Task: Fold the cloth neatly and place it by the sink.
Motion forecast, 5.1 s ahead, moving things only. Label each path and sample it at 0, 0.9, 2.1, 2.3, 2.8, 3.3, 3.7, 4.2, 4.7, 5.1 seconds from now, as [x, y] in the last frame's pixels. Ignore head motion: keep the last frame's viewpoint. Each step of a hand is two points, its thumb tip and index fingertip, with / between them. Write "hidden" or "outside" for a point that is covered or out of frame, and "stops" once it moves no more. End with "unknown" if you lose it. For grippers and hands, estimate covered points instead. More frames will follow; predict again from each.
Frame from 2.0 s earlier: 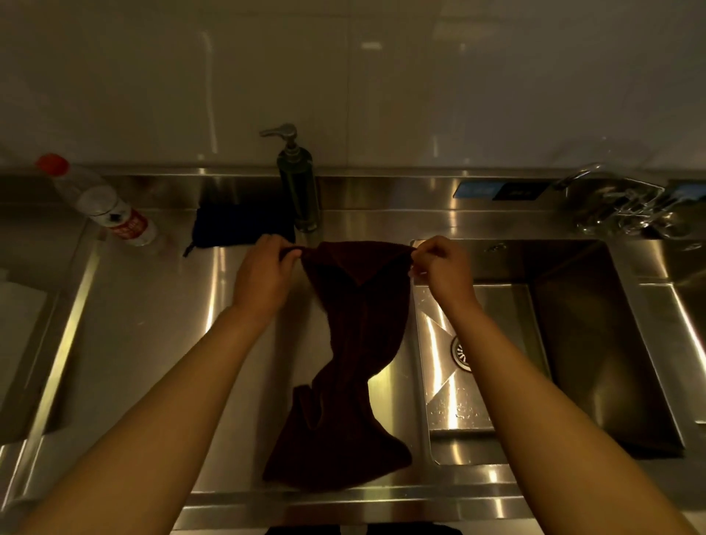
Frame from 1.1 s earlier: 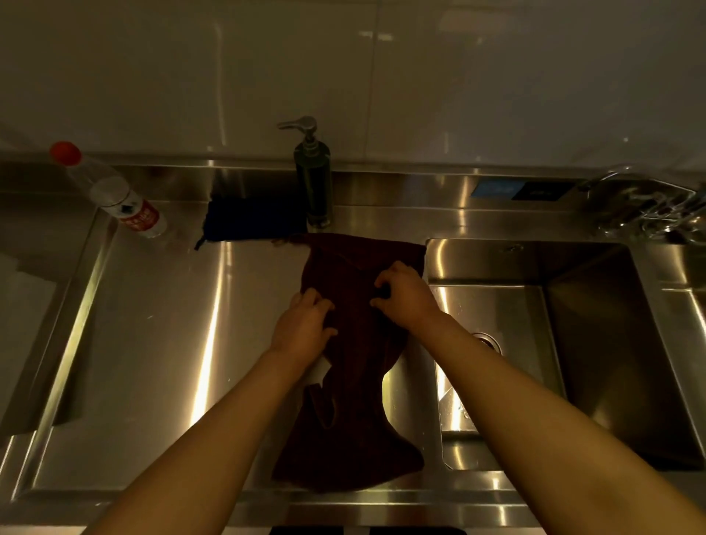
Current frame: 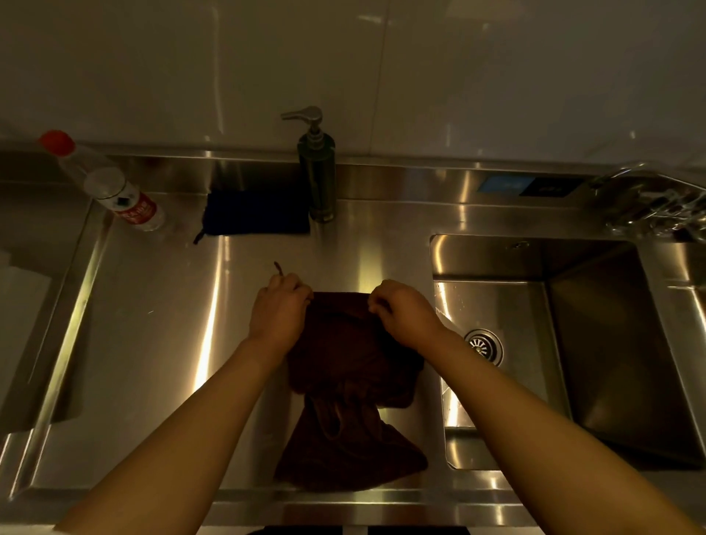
dark maroon cloth: [351, 388] [356, 367] [351, 368] [349, 373] [351, 366] [350, 368] [350, 374] [350, 370] [353, 393] [352, 347]
left hand: [302, 300]/[305, 300] [295, 288]/[301, 283] [294, 394]/[299, 389] [257, 404]/[268, 392] [316, 461]/[328, 422] [317, 498]/[320, 469] [310, 472]/[314, 476] [311, 458]/[308, 442] [301, 499]/[310, 498] [312, 397]/[321, 374]
right hand: [375, 306]/[372, 306] [415, 275]/[407, 270] [419, 398]/[408, 393] [442, 401]/[432, 395] [392, 459]/[384, 429] [394, 496]/[388, 474] [396, 482]/[395, 466] [391, 486]/[382, 440] [434, 505]/[428, 504] [406, 399]/[399, 390]

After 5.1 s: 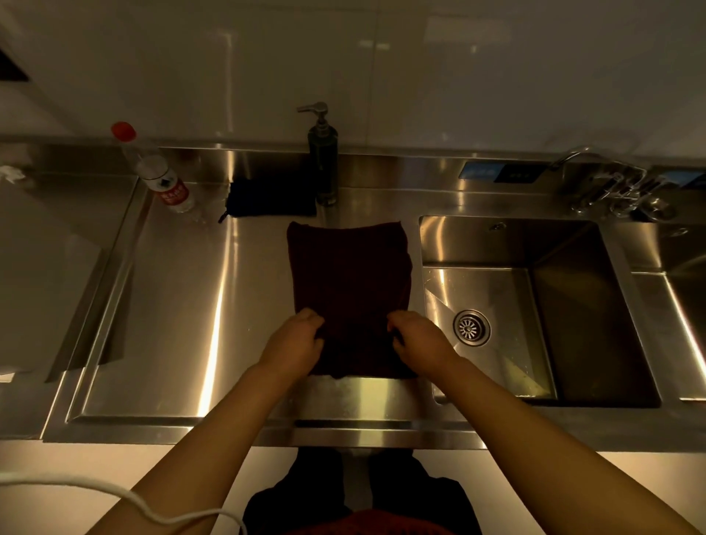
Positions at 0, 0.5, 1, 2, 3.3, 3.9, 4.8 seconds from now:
dark maroon cloth: [352, 298] [352, 304] [352, 309] [346, 317] [344, 323] [348, 322] [347, 315]
left hand: [318, 338]/[326, 322] [321, 366]/[326, 353] [323, 388]/[334, 374] [302, 385]/[310, 364] [298, 304]/[285, 285] [285, 259]/[288, 266] [278, 279]/[283, 280]
right hand: [397, 339]/[391, 332] [413, 355]/[409, 341] [388, 376]/[380, 363] [382, 377]/[375, 365] [378, 328]/[376, 330] [402, 262]/[395, 257] [408, 290]/[410, 288]

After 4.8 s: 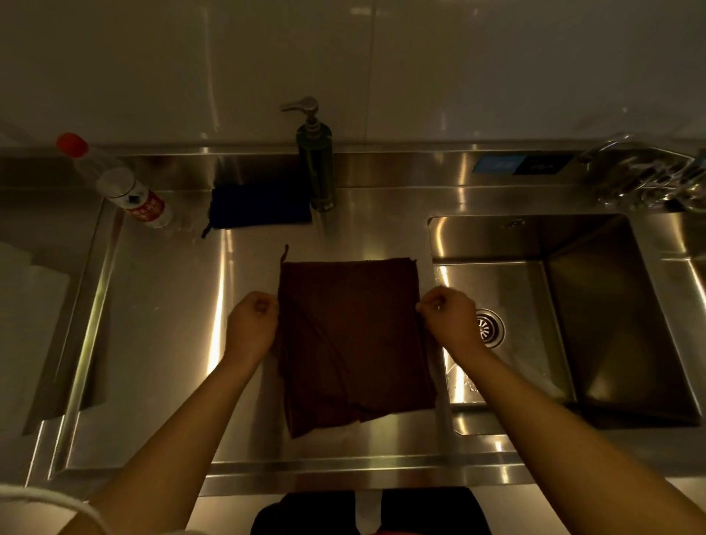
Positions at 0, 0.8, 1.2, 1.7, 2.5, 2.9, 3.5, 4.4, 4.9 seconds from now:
dark maroon cloth: [353, 340] [351, 346] [350, 355] [351, 364] [350, 346] [349, 325] [348, 303] [346, 301] [344, 338]
left hand: [272, 303]/[279, 303] [302, 435]/[293, 427] [270, 422]/[267, 424] [286, 457]/[297, 437] [278, 409]/[287, 402] [275, 331]/[281, 326] [282, 270]/[283, 265] [302, 346]/[310, 338] [297, 389]/[307, 370]
right hand: [419, 308]/[422, 306] [424, 404]/[423, 393] [434, 395]/[433, 390] [427, 447]/[424, 417] [429, 389]/[421, 380] [419, 315]/[414, 309] [408, 260]/[408, 255] [395, 336]/[388, 328] [379, 399]/[376, 389]

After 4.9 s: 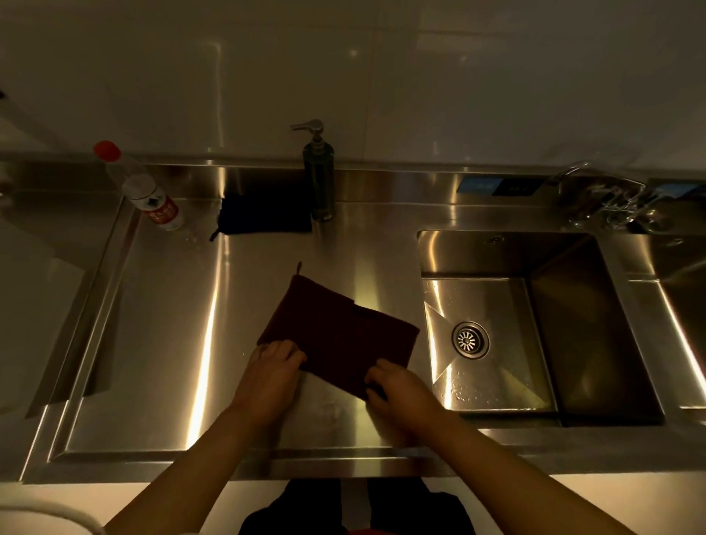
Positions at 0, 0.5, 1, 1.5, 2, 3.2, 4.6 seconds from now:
dark maroon cloth: [339, 334] [336, 340] [334, 364] [333, 373] [345, 368] [372, 338] [374, 352]
left hand: [292, 380]/[303, 363] [363, 404]/[375, 379] [323, 450]/[334, 434] [306, 366]/[295, 330] [319, 353]/[318, 313] [348, 417]/[352, 396] [347, 422]/[351, 413]
right hand: [369, 390]/[367, 382] [406, 331]/[403, 322] [393, 403]/[392, 398] [339, 333]/[322, 307] [367, 334]/[349, 307] [397, 421]/[394, 401] [410, 440]/[396, 408]

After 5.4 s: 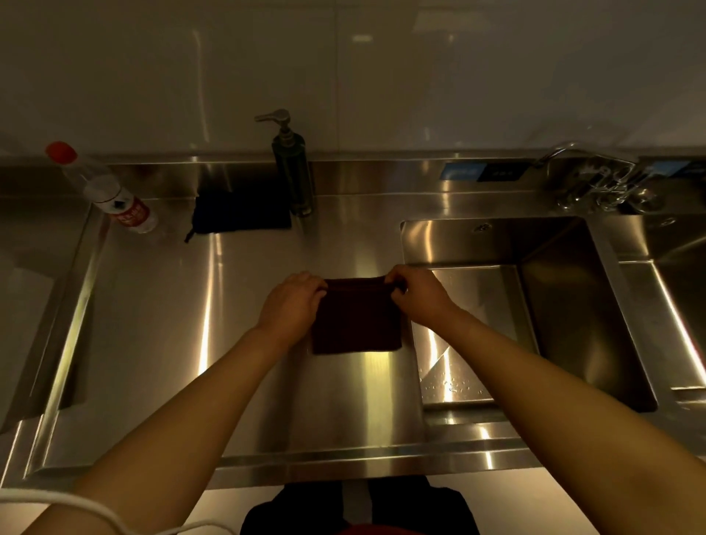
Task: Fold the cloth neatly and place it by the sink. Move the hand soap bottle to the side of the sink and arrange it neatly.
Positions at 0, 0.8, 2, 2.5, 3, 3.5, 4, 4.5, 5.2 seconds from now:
dark maroon cloth: [356, 317] [358, 315] [223, 231] [215, 213] [212, 215] [215, 212] [209, 204] [209, 204] hidden
left hand: [320, 290]/[323, 288] [331, 301]/[328, 292] [198, 227]/[199, 217] [199, 205]/[200, 196] [210, 235]/[212, 214] [205, 233]/[213, 205] [195, 226]/[197, 195] [328, 198]/[323, 131] unknown
right hand: [399, 293]/[388, 285] [384, 300]/[383, 287] [263, 228]/[260, 214] [254, 199]/[254, 194] [245, 223]/[238, 200] [248, 221]/[245, 194] [256, 227]/[266, 197] [463, 235]/[494, 180] unknown

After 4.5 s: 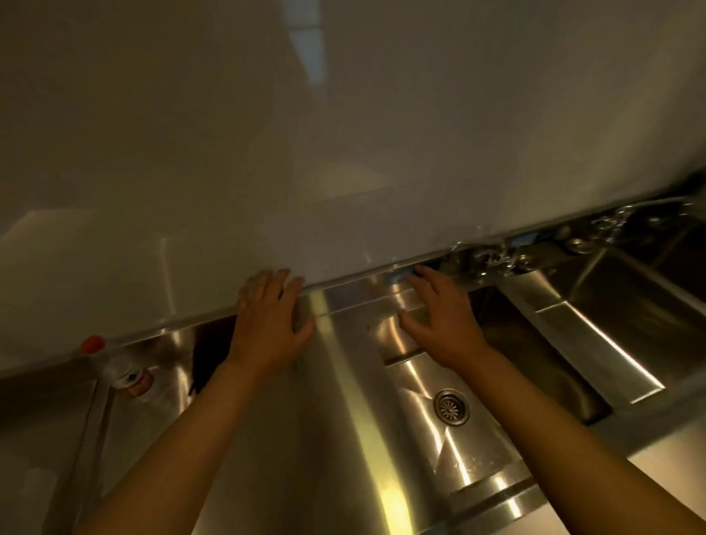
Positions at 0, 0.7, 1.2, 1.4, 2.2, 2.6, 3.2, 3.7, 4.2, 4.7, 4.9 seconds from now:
left hand: [313, 315]/[299, 278] outside outside outside outside outside outside outside outside outside outside
right hand: [399, 312]/[405, 278] outside unknown

